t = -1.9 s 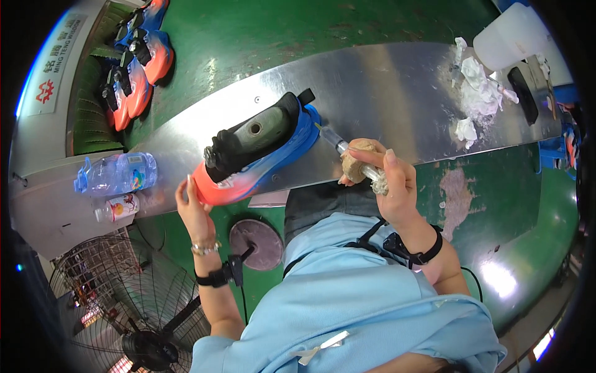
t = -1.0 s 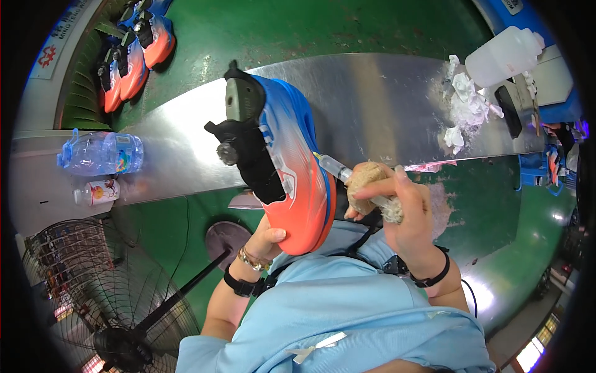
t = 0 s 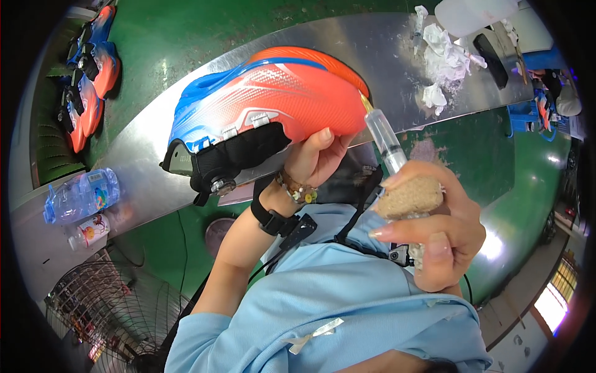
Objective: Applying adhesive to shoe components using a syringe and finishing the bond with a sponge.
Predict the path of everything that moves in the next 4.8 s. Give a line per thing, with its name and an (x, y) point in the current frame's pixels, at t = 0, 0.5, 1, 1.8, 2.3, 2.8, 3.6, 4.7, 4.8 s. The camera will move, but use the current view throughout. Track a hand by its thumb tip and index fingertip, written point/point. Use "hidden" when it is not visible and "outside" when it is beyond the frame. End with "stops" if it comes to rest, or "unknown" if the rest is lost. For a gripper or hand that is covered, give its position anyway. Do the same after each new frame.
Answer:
orange and blue running shoe: (265, 117) (266, 100) (255, 72) (246, 116) (244, 93) (99, 60) stops
clear adhesive syringe: (391, 152) (396, 137) (383, 138) (418, 74) (463, 68) (422, 84) (403, 106) (394, 91) (393, 90)
tan sponge block: (409, 197) (414, 183) (397, 192) (416, 107) (461, 103) (407, 106) (391, 129) (384, 124) (384, 122)
left hand: (314, 128)/(337, 98) (308, 94)/(331, 77) (304, 70)/(327, 79) (290, 141)/(314, 123) (287, 126)/(303, 113) (111, 87)/(115, 76) (255, 242)/(258, 235) (312, 247)/(329, 241) (313, 246)/(330, 239)
right hand: (452, 251)/(389, 235) (438, 230)/(385, 216) (411, 236)/(369, 219) (402, 153)/(387, 116) (454, 129)/(438, 132) (390, 116)/(393, 103) (383, 139)/(389, 137) (362, 144)/(378, 149) (361, 142)/(377, 146)

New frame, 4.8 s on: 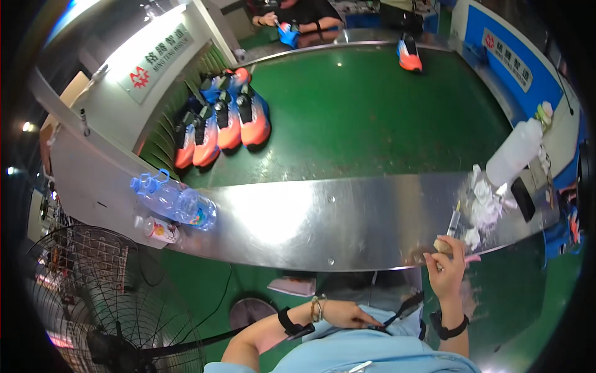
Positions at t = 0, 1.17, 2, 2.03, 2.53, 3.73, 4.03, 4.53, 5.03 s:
clear adhesive syringe: (453, 227) (454, 206) (454, 210) stops
tan sponge block: (443, 246) (442, 221) (442, 223) stops
left hand: (366, 329)/(380, 328) (371, 321)/(377, 316) (362, 319)/(362, 317) (362, 319)/(362, 317) (362, 318)/(362, 315) (352, 309)/(356, 308) (349, 311)/(355, 310) (351, 313)/(357, 310) (355, 315)/(362, 313)
right hand: (428, 257)/(436, 261) (430, 226)/(433, 231) (432, 227)/(435, 228) (432, 228)/(435, 228) (431, 229)/(434, 230) stops

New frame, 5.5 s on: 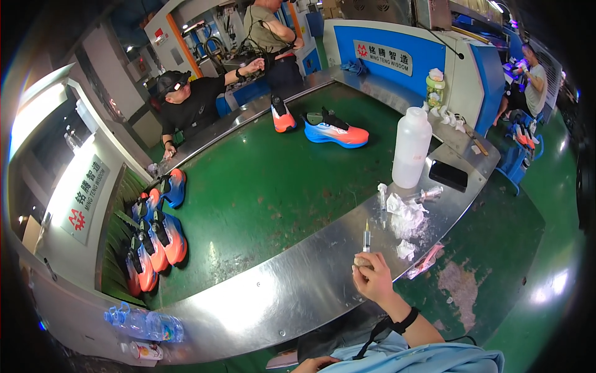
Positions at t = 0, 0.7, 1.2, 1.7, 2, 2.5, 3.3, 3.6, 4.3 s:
left hand: (332, 360)/(339, 354) (334, 370)/(340, 364) outside/(342, 363) (336, 371)/(343, 363) (334, 367)/(340, 360) (334, 364)/(340, 359) stops

